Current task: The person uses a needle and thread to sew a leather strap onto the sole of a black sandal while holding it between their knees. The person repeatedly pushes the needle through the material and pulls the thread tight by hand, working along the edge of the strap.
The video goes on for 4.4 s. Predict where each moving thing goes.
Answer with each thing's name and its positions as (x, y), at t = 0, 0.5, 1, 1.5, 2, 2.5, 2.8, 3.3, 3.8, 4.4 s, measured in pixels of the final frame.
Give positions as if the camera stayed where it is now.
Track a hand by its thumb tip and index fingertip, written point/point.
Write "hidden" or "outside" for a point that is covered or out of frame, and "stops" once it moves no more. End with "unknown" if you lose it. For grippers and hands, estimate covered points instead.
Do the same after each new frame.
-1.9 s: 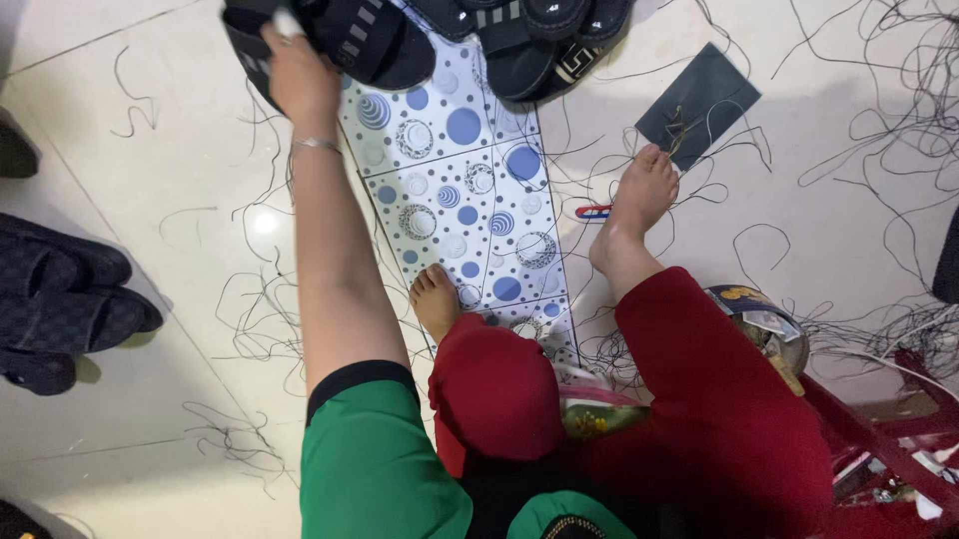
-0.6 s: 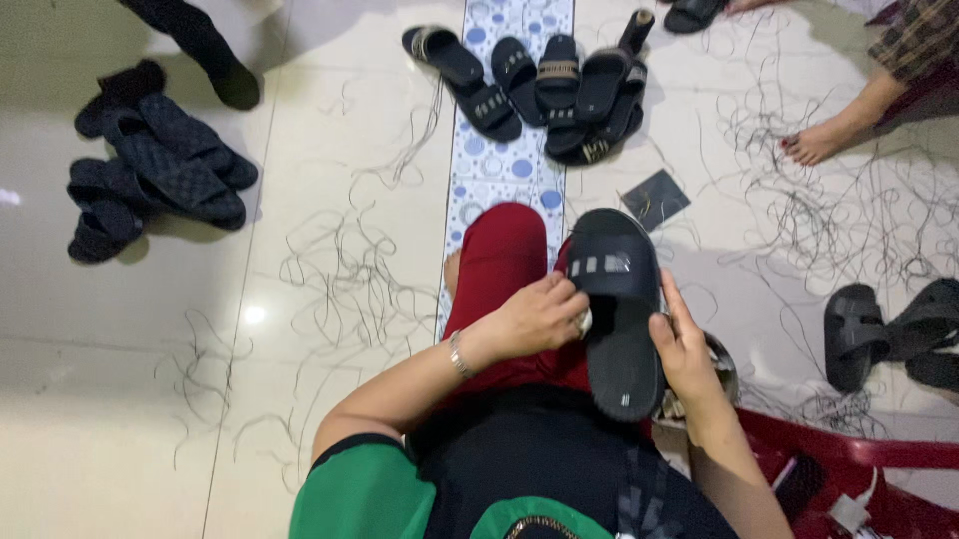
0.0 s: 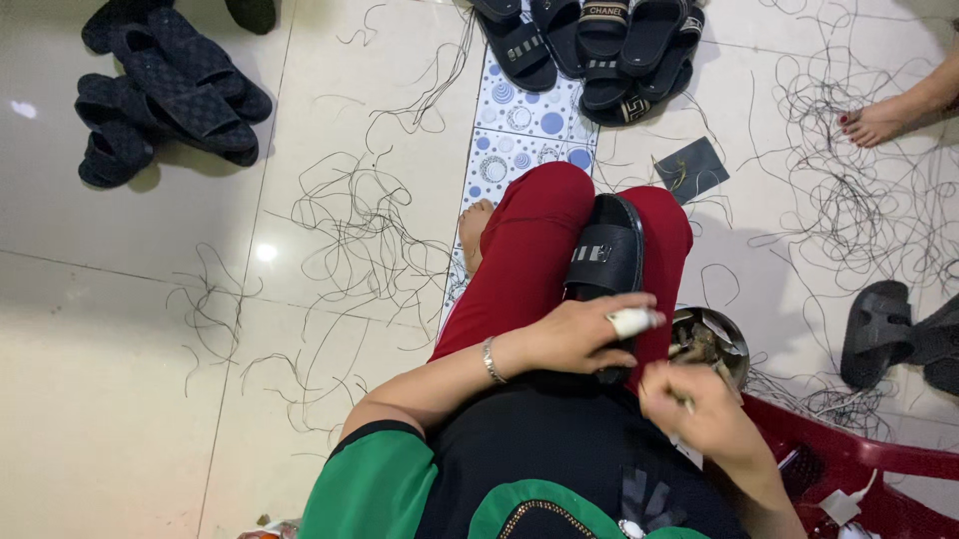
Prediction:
wooden-handled sewing awl needle: (683, 401) (681, 351) (679, 312) (884, 380) (618, 321) (739, 331) hidden hidden hidden hidden
left hand: (633, 361)/(663, 317) (449, 246)/(467, 263) (441, 250)/(438, 207) (612, 303)/(655, 304) (473, 287)/(478, 291) (411, 285)/(414, 266) (610, 340)/(618, 256) (616, 340)/(623, 254) (544, 322)/(541, 318) (570, 321)/(576, 318)
right hand: (641, 396)/(658, 418) (855, 377)/(826, 376) (644, 290)/(649, 287) (856, 356)/(903, 350) (601, 313)/(632, 269) (719, 307)/(728, 297) (672, 328)/(657, 305) (660, 317)/(640, 306) (621, 297)/(636, 301) (621, 304)/(625, 296)

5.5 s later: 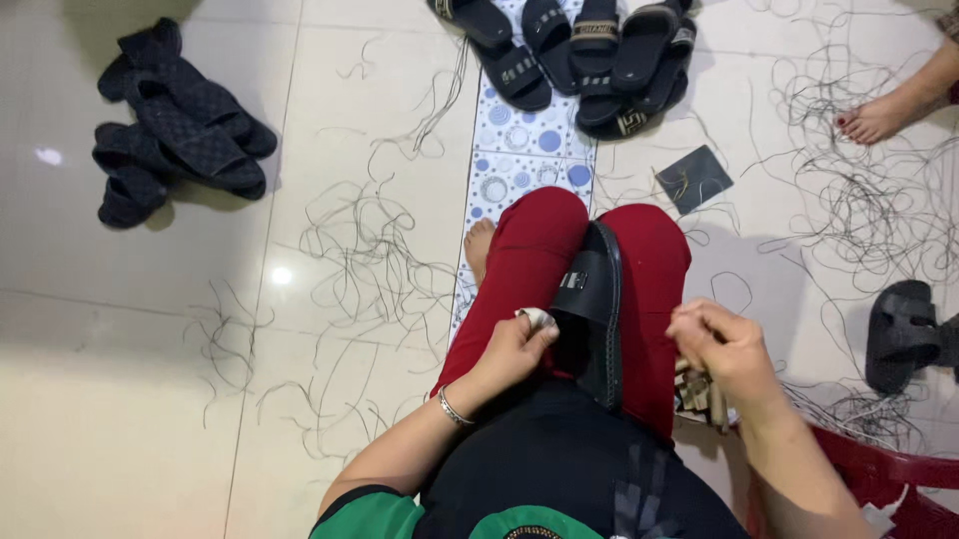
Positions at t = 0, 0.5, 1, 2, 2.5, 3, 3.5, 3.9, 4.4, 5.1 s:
wooden-handled sewing awl needle: (710, 332) (673, 349) (669, 345) (660, 338) (871, 373) (714, 329) (683, 318) (658, 309) stops
left hand: (554, 331)/(552, 331) (503, 305)/(504, 307) (505, 303)/(506, 309) (499, 305)/(497, 308) (384, 268)/(384, 269) (574, 368)/(561, 364) (578, 356)/(550, 349) (577, 378)/(546, 382) (571, 370)/(546, 382) (572, 368)/(544, 374)
right hand: (675, 326)/(669, 339) (626, 349)/(638, 325) (632, 313)/(638, 310) (633, 326)/(636, 325) (879, 329)/(887, 323) (691, 312)/(696, 291) (637, 304)/(613, 319) (646, 294)/(629, 326) (635, 290)/(627, 325) (634, 290)/(629, 321)

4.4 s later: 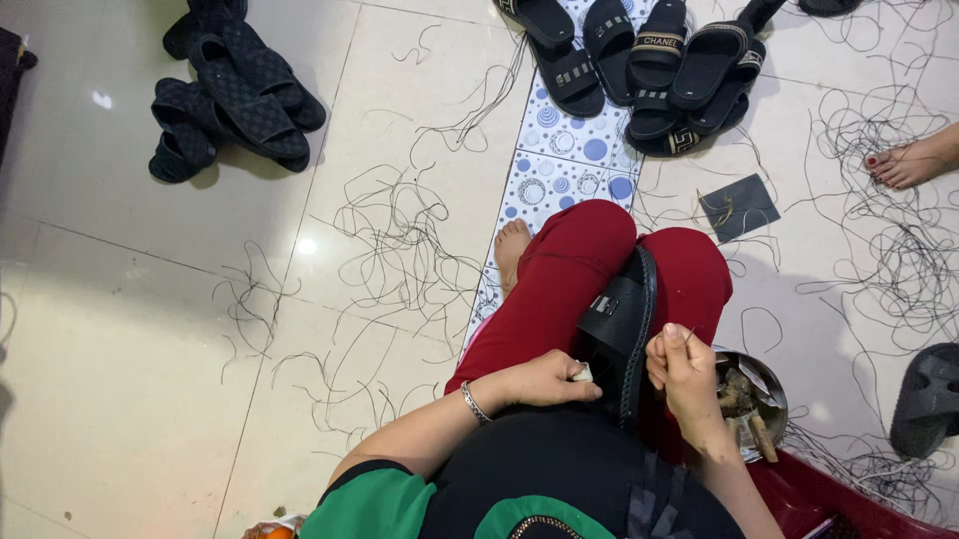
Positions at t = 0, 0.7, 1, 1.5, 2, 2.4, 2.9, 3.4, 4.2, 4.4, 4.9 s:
black slide sandal with silver-striped strap: (622, 329) (622, 327) (621, 328) (621, 328) (628, 325) (623, 320) (630, 311) (630, 311) (638, 310) (639, 307) (636, 300)
wooden-handled sewing awl needle: (688, 341) (689, 337) (705, 374) (688, 359) (669, 341) (681, 363) (684, 355) (687, 355) (690, 354) (683, 347) (672, 337)
left hand: (595, 390)/(568, 398) (596, 388)/(567, 390) (537, 332)/(552, 321) (549, 301)/(537, 264) (624, 377)/(630, 285) (591, 359)/(584, 326) (588, 353)/(578, 322) (530, 325)/(543, 318) (635, 368)/(634, 286) stops
right hand: (674, 320)/(660, 354) (672, 320)/(662, 350) (720, 347)/(701, 361) (729, 371)/(725, 339) (682, 354)/(661, 340) (654, 358)/(653, 352) (662, 342)/(645, 347) (723, 351)/(715, 341) (678, 362)/(652, 334) (678, 358)/(646, 331) (681, 350)/(652, 325)

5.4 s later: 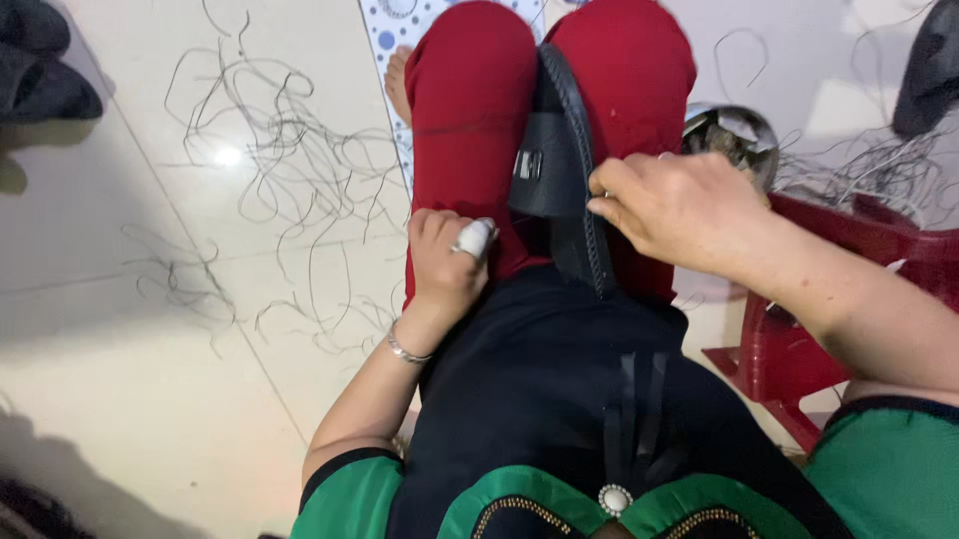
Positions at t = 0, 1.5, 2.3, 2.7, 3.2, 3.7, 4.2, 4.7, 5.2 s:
black slide sandal with silver-striped strap: (560, 171) (560, 171) (560, 171) (560, 171) (560, 171) (560, 171) (581, 174) (579, 171) (564, 177)
wooden-handled sewing awl needle: (602, 193) (678, 198) hidden hidden (669, 245) (786, 116) (658, 198) hidden hidden
black sewing thread: hidden (611, 192) hidden hidden (601, 226) (618, 189) hidden hidden hidden
left hand: (494, 234)/(489, 224) (531, 199)/(535, 177) (502, 234)/(491, 194) (506, 272)/(533, 255) (262, 185)/(280, 150) (301, 150)/(285, 138) (601, 244)/(570, 146) (512, 238)/(507, 229) (559, 221)/(552, 221)
right hand: (598, 209)/(614, 195) (633, 206)/(628, 201) (840, 117)/(831, 129) (688, 180)/(687, 149) (624, 235)/(597, 251) (771, 122)/(783, 58) (673, 201)/(610, 190) (599, 206)/(621, 193) (605, 196)/(610, 196)

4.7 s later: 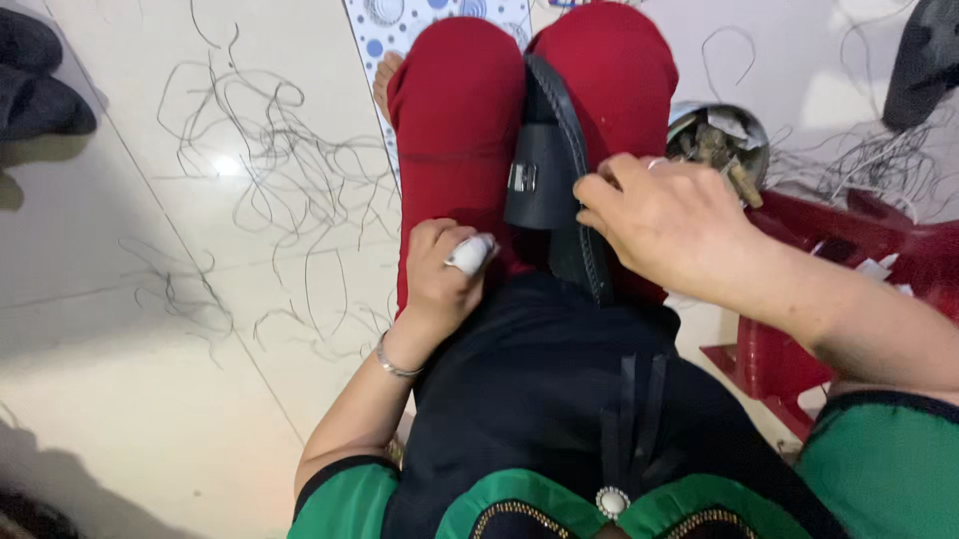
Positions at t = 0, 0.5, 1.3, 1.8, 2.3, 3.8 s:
wooden-handled sewing awl needle: hidden hidden (674, 253) hidden hidden (625, 195)
black sewing thread: hidden hidden (521, 250) (608, 187) hidden hidden
left hand: (497, 247)/(491, 238) (542, 229)/(536, 228) (506, 263)/(501, 233) (420, 246)/(424, 223) (531, 298)/(510, 302) (581, 246)/(542, 142)
right hand: (579, 213)/(600, 200) (585, 203)/(590, 202) (617, 272)/(609, 276) (682, 138)/(685, 138) (660, 165)/(669, 132) (631, 211)/(589, 189)

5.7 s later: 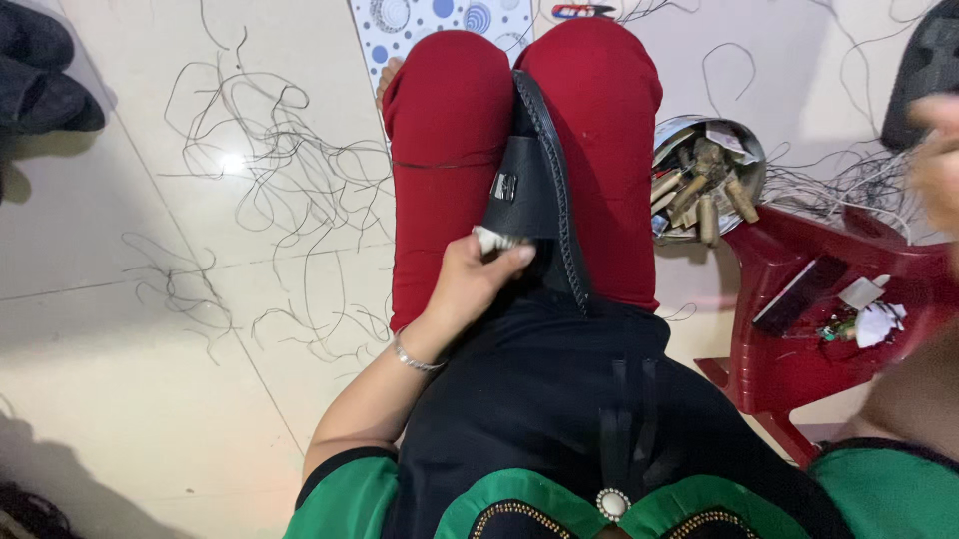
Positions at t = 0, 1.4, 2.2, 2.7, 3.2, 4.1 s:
wooden-handled sewing awl needle: hidden (587, 205) (615, 197) (703, 192) (690, 193) hidden
left hand: (528, 253)/(526, 251) (507, 291)/(502, 279) (552, 226)/(543, 235) (522, 249)/(530, 236) (498, 257)/(494, 252) (362, 224)/(361, 211)
right hand: (892, 146)/(843, 125) (584, 216)/(598, 204) (614, 220)/(592, 210) (661, 199)/(648, 194) (651, 194)/(647, 215) unknown

